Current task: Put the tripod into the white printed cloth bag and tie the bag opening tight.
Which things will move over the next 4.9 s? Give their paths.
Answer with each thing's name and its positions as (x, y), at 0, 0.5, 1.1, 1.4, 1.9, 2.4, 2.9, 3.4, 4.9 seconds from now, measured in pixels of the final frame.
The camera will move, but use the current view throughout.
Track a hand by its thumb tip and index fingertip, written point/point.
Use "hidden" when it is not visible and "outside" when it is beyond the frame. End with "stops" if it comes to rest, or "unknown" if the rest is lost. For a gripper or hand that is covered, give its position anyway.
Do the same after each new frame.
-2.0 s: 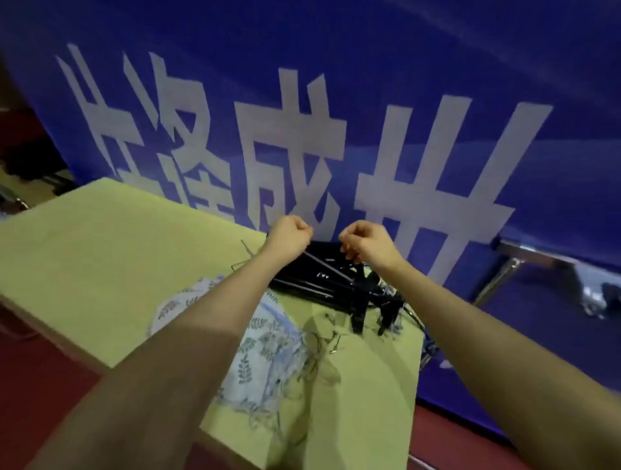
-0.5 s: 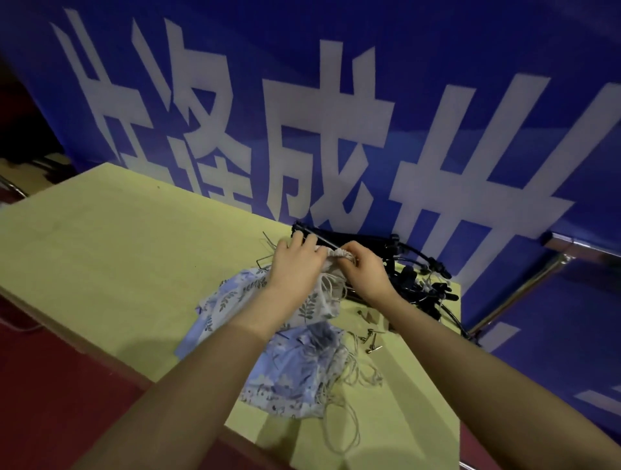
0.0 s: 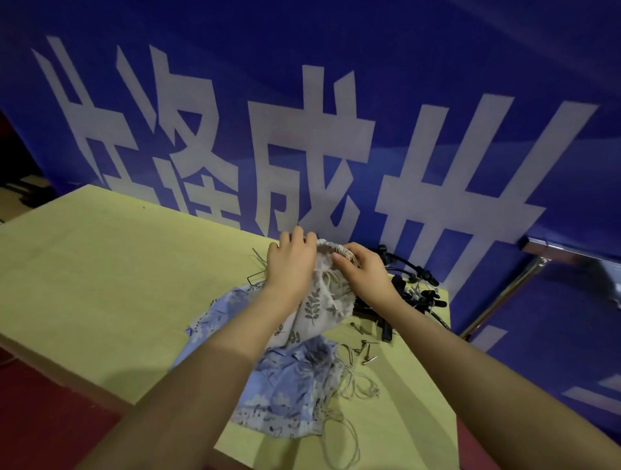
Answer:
white leaf-print drawstring bag: (306, 305) (306, 335) (296, 335) (299, 334) (302, 333) (307, 329) (308, 315) (304, 322) (325, 331)
black T-handled pump (tripod): (360, 283) (360, 283) (360, 283) (360, 283) (360, 283) (360, 283) (348, 273) (348, 275) (378, 266)
small metal needle: hidden (369, 346) (369, 344) (371, 348) (372, 318) (347, 299) hidden hidden hidden
left hand: (295, 257)/(305, 235) (305, 307)/(328, 277) (318, 337)/(335, 299) (326, 336)/(341, 299) (333, 336)/(348, 295) (328, 312)/(327, 269) (313, 284)/(315, 282) (311, 290)/(312, 279) (321, 262)/(325, 229)
right hand: (334, 252)/(333, 258) (353, 290)/(358, 281) (370, 365)/(363, 366) (376, 365)/(371, 363) (377, 327)/(371, 321) (350, 303)/(338, 302) (346, 279)/(348, 270) (341, 290)/(344, 272) (357, 271)/(363, 238)

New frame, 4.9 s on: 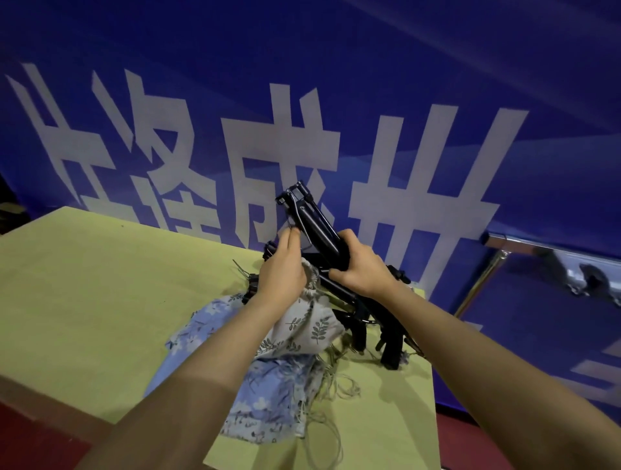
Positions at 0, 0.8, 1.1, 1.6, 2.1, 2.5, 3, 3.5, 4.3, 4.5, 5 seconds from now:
white leaf-print drawstring bag: (296, 325) (302, 332) (300, 331) (285, 317) (285, 316) (256, 317) (277, 329) (275, 337) (275, 348) (279, 344) (285, 335)
black T-handled pump (tripod): (342, 260) (356, 274) (363, 281) (356, 297) (371, 294) (364, 296) (345, 262) (336, 252) (292, 274) (286, 277) (280, 278)
left hand: (294, 263)/(296, 232) (306, 279)/(309, 248) (300, 272)/(303, 248) (287, 258)/(290, 255) (296, 253)/(284, 249) (312, 312)/(308, 284) (306, 291)/(297, 266) (301, 288)/(303, 267) (299, 285)/(294, 269) (296, 278)/(289, 265) (298, 271)/(286, 264)
right hand: (328, 270)/(333, 239) (322, 260)/(333, 246) (331, 248)/(339, 256) (319, 288)/(323, 286) (306, 291)/(337, 292) (317, 308)/(324, 284) (321, 281)/(334, 289) (317, 248)/(324, 253) (287, 307)/(288, 278) (301, 321)/(311, 295) (319, 302)/(309, 304)

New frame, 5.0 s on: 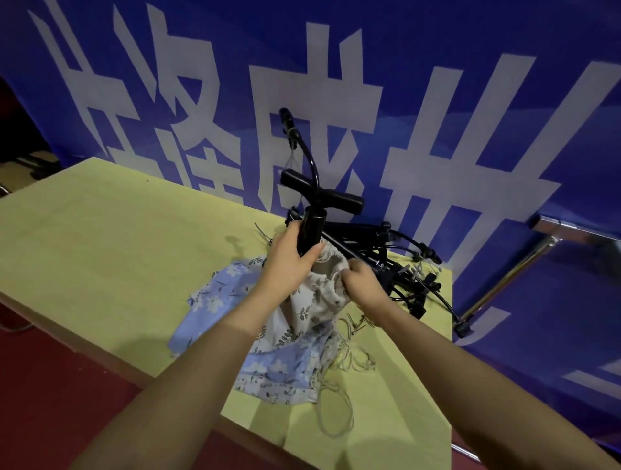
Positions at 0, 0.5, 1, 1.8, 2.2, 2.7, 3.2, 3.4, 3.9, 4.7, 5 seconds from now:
white leaf-print drawstring bag: (306, 305) (321, 280) (319, 298) (322, 305) (319, 289) (319, 292) (319, 287) (322, 289) (330, 287) (546, 291) outside
black T-handled pump (tripod): (307, 247) (308, 219) (312, 227) (315, 240) (314, 230) (318, 238) (338, 238) (345, 230) (357, 215) (584, 187) outside
left hand: (324, 241)/(311, 232) (330, 214)/(318, 205) (330, 233)/(322, 224) (335, 223)/(323, 205) (336, 219)/(323, 206) (332, 234)/(341, 182) (341, 230)/(363, 205) (366, 220)/(347, 224) (375, 203)/(362, 202) (585, 193)/(542, 194) outside
right hand: (343, 275)/(332, 276) (364, 216)/(378, 228) (355, 240)/(350, 238) (369, 220)/(367, 231) (376, 221)/(374, 219) (375, 206)/(370, 209) (393, 170)/(387, 168) (396, 156)/(390, 155) (408, 128)/(404, 121) outside outside

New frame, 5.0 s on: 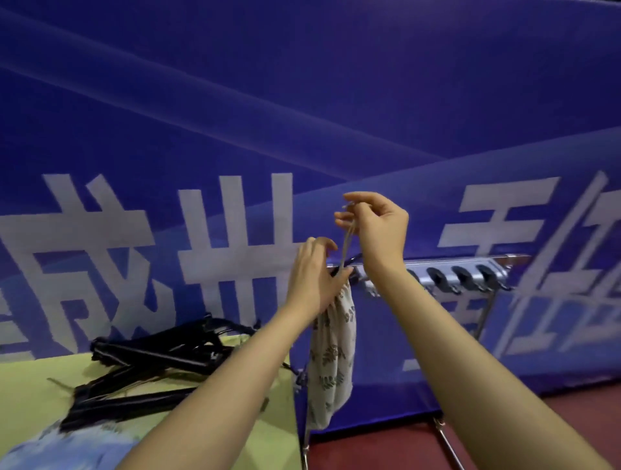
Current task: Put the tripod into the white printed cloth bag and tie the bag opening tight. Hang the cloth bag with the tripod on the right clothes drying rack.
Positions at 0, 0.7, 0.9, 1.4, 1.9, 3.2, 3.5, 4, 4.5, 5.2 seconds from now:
white leaf-print drawstring bag: (332, 354) (397, 399) (386, 404) (380, 403) (377, 367) (353, 368) stops
black T-handled pump (tripod): (340, 276) (407, 350) (403, 356) (383, 395) (374, 353) (361, 354) stops
blue floral drawstring bag: (68, 451) (68, 451) (68, 451) (68, 451) (68, 451) (68, 451) (68, 451) (68, 451) outside outside
left hand: (349, 266)/(332, 249) (409, 320)/(413, 320) (401, 324)/(404, 325) (386, 337)/(388, 333) (380, 309)/(382, 310) (329, 318)/(335, 316) (271, 333)/(277, 336) (144, 437)/(150, 442) outside (83, 447)/(100, 396)
right hand: (356, 208)/(341, 199) (429, 315)/(439, 329) (415, 326)/(426, 333) (390, 317)/(391, 324) (393, 304)/(385, 291) (346, 311)/(340, 313) (289, 326)/(286, 332) (176, 425)/(165, 428) (162, 458)/(162, 463) (131, 368)/(131, 380)

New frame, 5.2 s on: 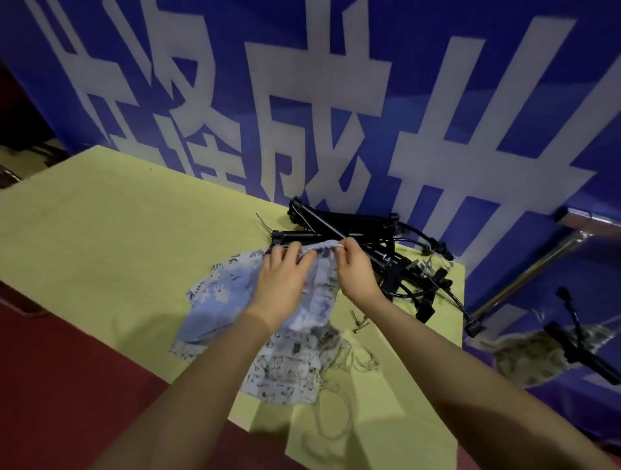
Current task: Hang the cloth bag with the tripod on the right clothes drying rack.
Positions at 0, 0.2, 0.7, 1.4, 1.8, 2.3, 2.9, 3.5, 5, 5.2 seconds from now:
blue floral drawstring bag: (267, 293) (273, 281) (312, 246) (311, 279) (313, 283) (315, 291) (311, 277) (306, 295) (327, 274) (317, 266)
black T-handled pump (tripod): (344, 240) (344, 240) (344, 240) (344, 240) (344, 240) (344, 240) (344, 240) (345, 239) (376, 224) (381, 231)
small metal needle: (362, 326) (362, 326) (362, 326) (358, 310) (355, 287) (350, 252) (335, 229) hidden hidden hidden
left hand: (289, 287)/(307, 253) (291, 259)/(313, 230) (309, 200)/(321, 182) (299, 260)/(306, 235) (304, 261)/(310, 239) (318, 274)/(329, 243) (303, 250)/(310, 235) (301, 253)/(304, 244) (331, 224)/(330, 203) (315, 212)/(311, 207)
right hand: (338, 242)/(334, 253) (344, 230)/(342, 241) (365, 191)/(361, 206) (357, 312)/(361, 312) (358, 314)/(357, 320) (355, 256)/(355, 259) (341, 231)/(339, 230) (347, 250)/(351, 234) (362, 240)/(370, 197) (362, 245)/(370, 208)

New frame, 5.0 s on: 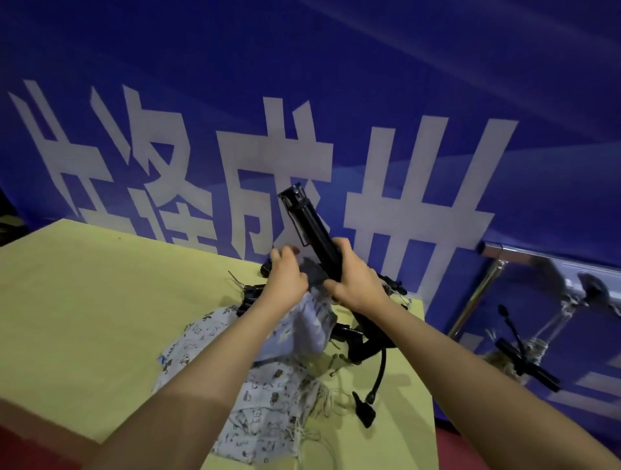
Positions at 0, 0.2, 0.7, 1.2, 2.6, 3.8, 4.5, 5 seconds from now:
blue floral drawstring bag: (299, 320) (290, 313) (268, 312) (267, 307) (277, 313) (274, 310) (274, 314) (280, 315)
black T-handled pump (tripod): (335, 266) (341, 273) (349, 312) (351, 318) (279, 259) (253, 264) (249, 261) (262, 263)
left hand: (298, 270)/(295, 252) (283, 261)/(279, 258) (273, 257)/(279, 247) (295, 312)/(306, 284) (283, 288)/(274, 280) (263, 228)/(257, 234) (265, 248)/(275, 222) (289, 242)/(280, 230)
right hand: (324, 281)/(327, 244) (324, 285)/(328, 253) (342, 325)/(331, 295) (332, 317)/(331, 307) (308, 265)/(307, 270) (296, 248)/(288, 249) (306, 233)/(300, 249) (322, 208)/(309, 224)

